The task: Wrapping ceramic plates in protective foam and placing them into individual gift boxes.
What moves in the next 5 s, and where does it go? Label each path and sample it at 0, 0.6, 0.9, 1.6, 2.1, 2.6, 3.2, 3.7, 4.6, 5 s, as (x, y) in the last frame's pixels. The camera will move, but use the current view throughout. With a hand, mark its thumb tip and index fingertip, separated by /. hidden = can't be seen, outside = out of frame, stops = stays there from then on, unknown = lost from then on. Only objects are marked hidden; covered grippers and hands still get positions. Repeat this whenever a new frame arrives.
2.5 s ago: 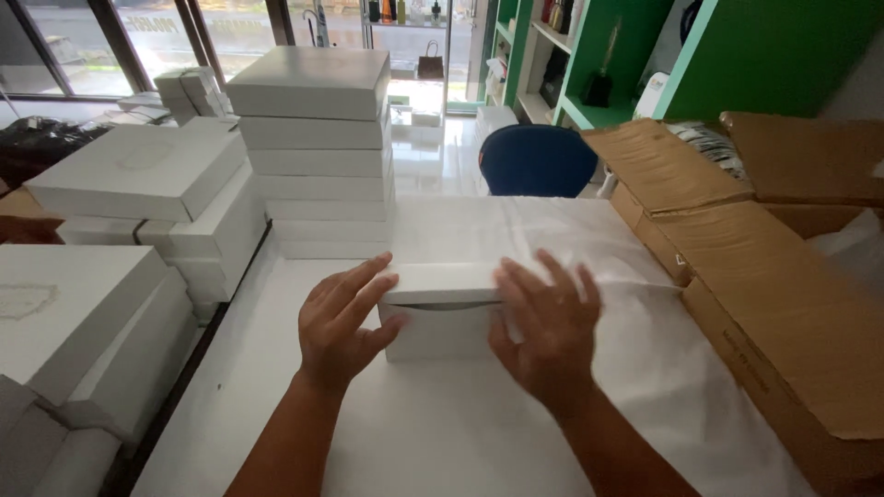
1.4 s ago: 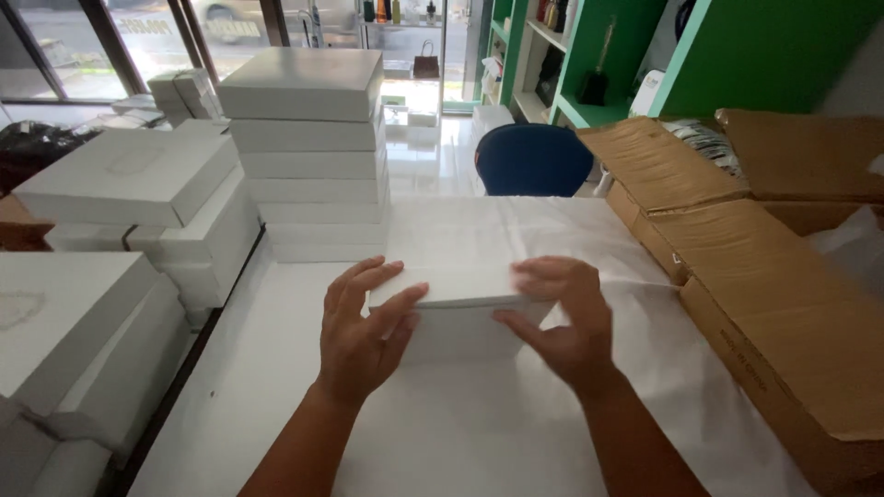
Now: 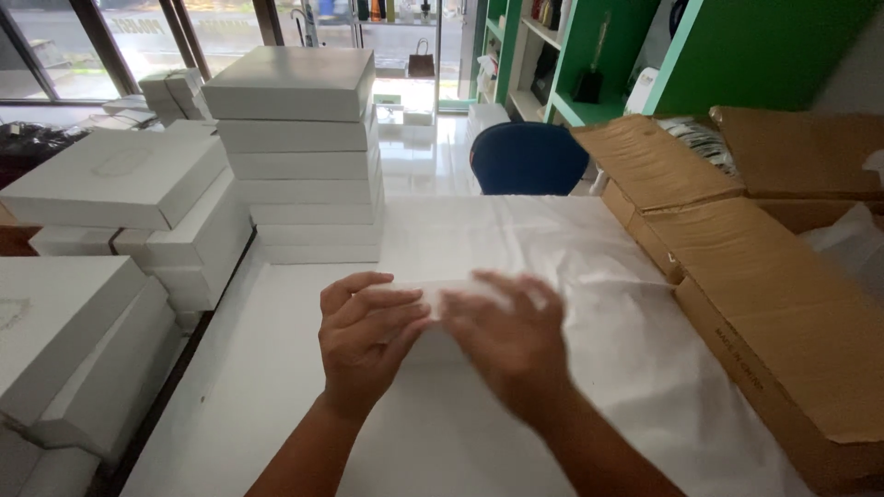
white gift box with gold emblem: (439, 320) (464, 383) (458, 406) (442, 220) (428, 218) (427, 232) stops
white gift box with gold emblem: hidden outside outside outside outside outside outside outside (310, 367) (322, 343)
left hand: (428, 313)/(426, 308) (385, 400)/(331, 373) (389, 433)/(390, 428) (341, 301)/(361, 305) (352, 302)/(361, 307) (353, 309)/(356, 320) (196, 352)/(204, 349) (114, 378)/(127, 362) (383, 434)/(394, 355) (356, 402)/(373, 354)
right hand: (454, 314)/(452, 312) (577, 362)/(502, 384) (529, 418)/(508, 404) (483, 224)/(484, 228) (471, 222)/(473, 234) (464, 218)/(478, 201) outside outside (408, 393)/(386, 355) (712, 143)/(724, 145)

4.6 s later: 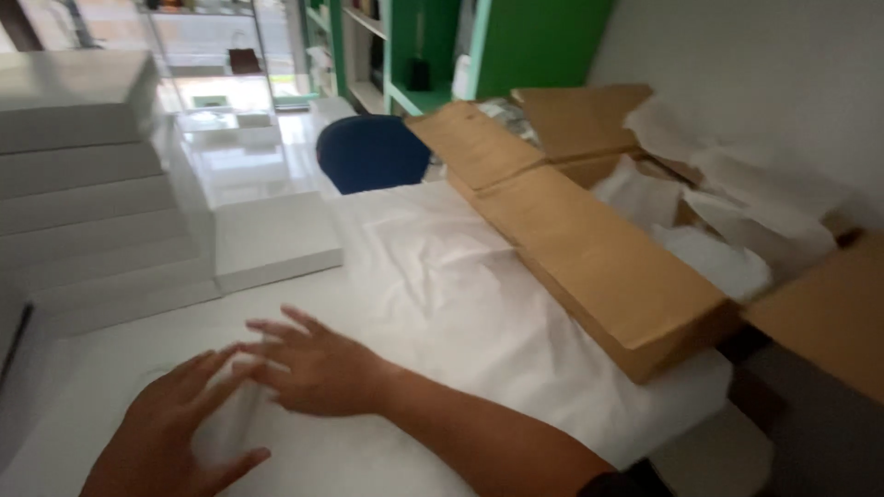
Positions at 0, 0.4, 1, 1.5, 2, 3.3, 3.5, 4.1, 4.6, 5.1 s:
white gift box with gold emblem: (159, 414) (182, 385) (195, 377) (195, 383) (184, 395) (170, 388) (173, 385) (173, 386) (141, 408) (140, 406)
blue floral ceramic plate: hidden hidden hidden hidden (608, 211) (643, 171) (656, 140) (685, 97) (531, 76) (313, 347)
translucent white foam sheet: hidden hidden hidden hidden hidden (567, 161) (573, 129) (613, 75) (431, 20) (346, 185)
left hand: (258, 454)/(252, 370) (233, 435)/(244, 379) (218, 441)/(226, 386) (219, 442)/(231, 388) (207, 459)/(222, 404) (215, 455)/(226, 392) (222, 447)/(229, 385) (228, 441)/(234, 383) (244, 434)/(240, 372) (247, 340)/(328, 318)
right hand: (276, 403)/(240, 372) (483, 121)/(495, 121) (656, 251)/(649, 250) (622, 223)/(627, 224) (598, 223)/(606, 209) (661, 168)/(678, 148) (677, 133)/(705, 123) (703, 78)/(759, 59) (558, 66)/(585, 17) (356, 360)/(369, 339)

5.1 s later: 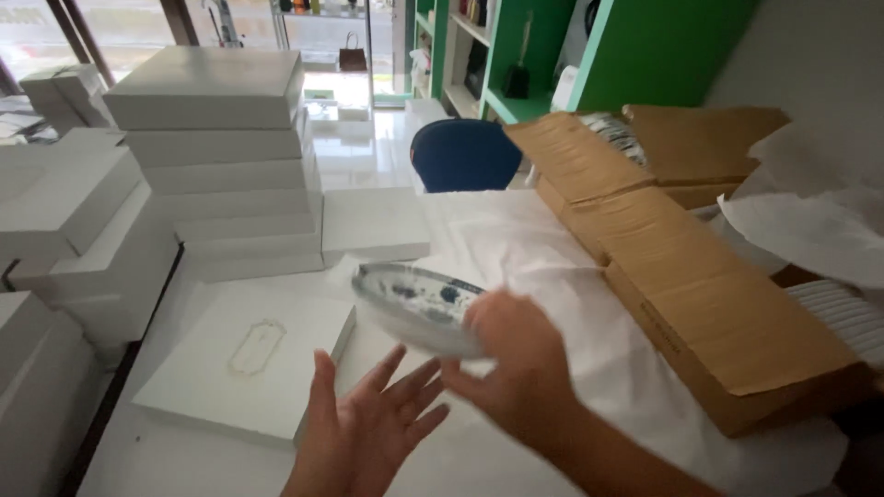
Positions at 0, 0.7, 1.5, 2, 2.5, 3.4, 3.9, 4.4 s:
blue floral ceramic plate: (421, 301) (442, 363) (444, 375) (447, 386) (492, 325) (491, 277) stops
blue floral ceramic plate: (418, 329) hidden hidden hidden (450, 408) (454, 384) stops
translucent white foam sheet: (465, 179) (344, 350) (365, 356) (373, 354) (434, 400) (440, 366) (439, 322) (437, 346)
left hand: (355, 312)/(421, 303) (381, 371)/(397, 357) (389, 378)/(380, 406) (376, 352)/(377, 354) (373, 349)/(371, 375) (377, 351)/(402, 345) (382, 345)/(400, 323) (405, 431)/(428, 410)
right hand: (453, 348)/(471, 331) (471, 458)/(500, 370) (491, 349)/(489, 365) (494, 371)/(524, 378) (548, 306)/(547, 322) (530, 279)/(555, 298) (488, 300)/(493, 303) (518, 388)/(518, 387)

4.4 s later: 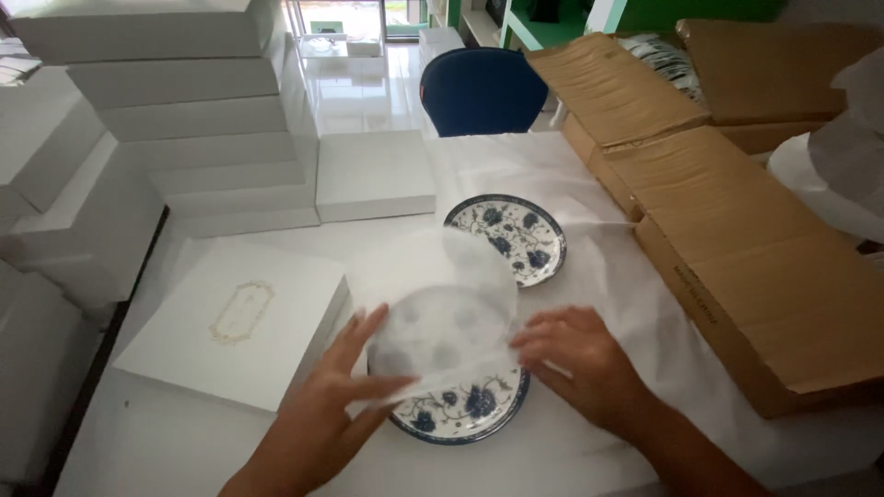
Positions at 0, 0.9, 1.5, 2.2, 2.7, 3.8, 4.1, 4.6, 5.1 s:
translucent white foam sheet: (434, 312) (451, 356) (446, 357) (453, 355) (452, 354) (452, 347) (457, 346) (454, 350) (440, 361)
left hand: (397, 404)/(423, 381) (396, 370)/(408, 345) (464, 452)/(397, 322) (452, 457)/(400, 316) (453, 456)/(396, 312) (448, 456)/(396, 310) (447, 457)/(399, 314) (447, 457)/(398, 314) (344, 340)/(350, 303)
right hand: (525, 360)/(524, 358) (535, 357)/(507, 334) (458, 424)/(489, 309) (465, 282)/(461, 246) (459, 283)/(465, 271) (484, 286)/(492, 278) (491, 269)/(496, 271) (497, 277)/(477, 252) (510, 277)/(530, 305)

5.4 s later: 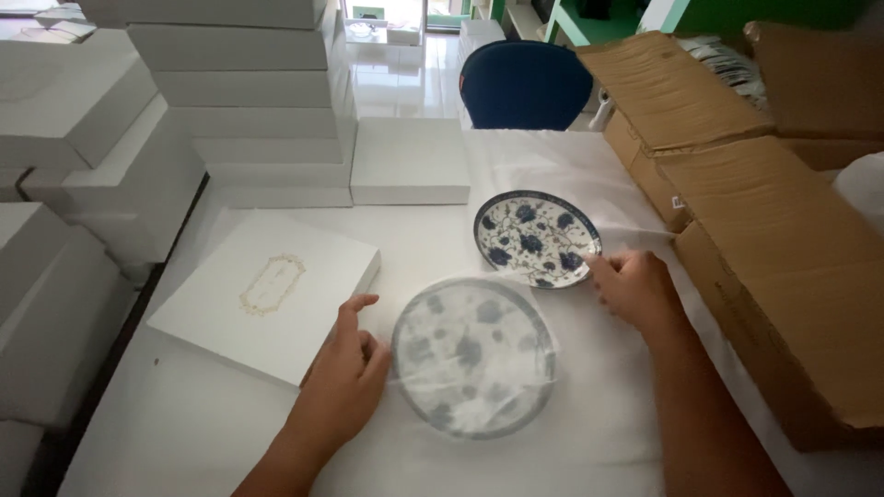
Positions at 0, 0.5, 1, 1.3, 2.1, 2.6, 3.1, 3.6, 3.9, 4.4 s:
blue floral ceramic plate: (536, 239) (553, 224) (502, 266) (484, 319) (482, 356) (480, 356) (480, 355) (511, 293) (520, 289) (510, 293)
translucent white foam sheet: (472, 355) (472, 355) (472, 355) (472, 355) (472, 355) (472, 355) (576, 391) (588, 342) (594, 335) (597, 337)
left hand: (377, 345)/(377, 302) (389, 355)/(382, 296) (396, 348)/(381, 291) (398, 340)/(378, 287) (386, 334)/(383, 284) (389, 333)/(384, 283) (408, 354)/(379, 281) (414, 342)/(387, 277) (309, 326)/(325, 332) (323, 416)/(211, 333)
right hand: (582, 257)/(598, 293) (592, 259)/(587, 251) (571, 278)/(555, 257) (550, 305)/(523, 288) (544, 327)/(514, 310) (539, 336)/(512, 293) (524, 331)/(527, 328) (555, 295)/(543, 275) (566, 292)/(556, 275) (380, 298)/(401, 259)

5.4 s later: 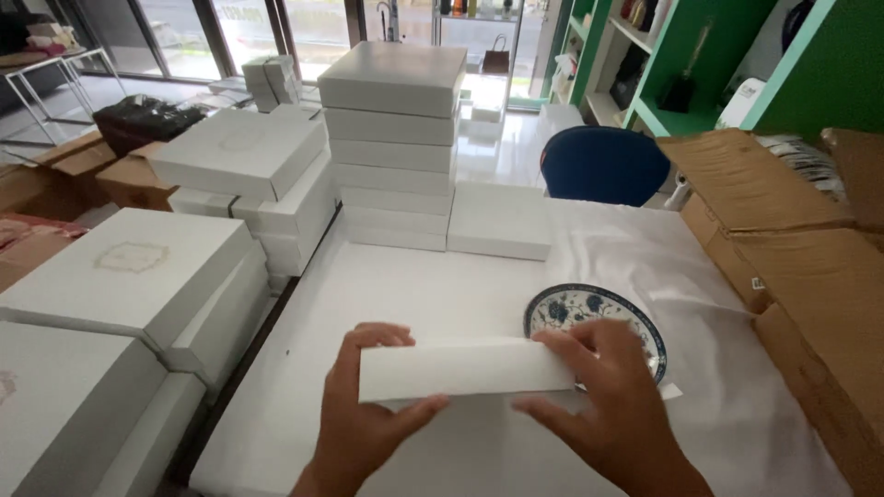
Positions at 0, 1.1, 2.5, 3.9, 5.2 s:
white gift box with gold emblem: (467, 376) (472, 391) (471, 409) (475, 327) (486, 359)
blue floral ceramic plate: (591, 318) (591, 318) (591, 318) (629, 367) (627, 367)
left hand: (443, 398)/(397, 346) (444, 412)/(390, 380) (346, 444)/(410, 380) (538, 471)/(521, 471) (423, 369)/(415, 335)
right hand: (521, 393)/(540, 335) (519, 368)/(505, 358) (602, 381)/(596, 370) (711, 417)/(730, 382) (619, 404)/(627, 355)

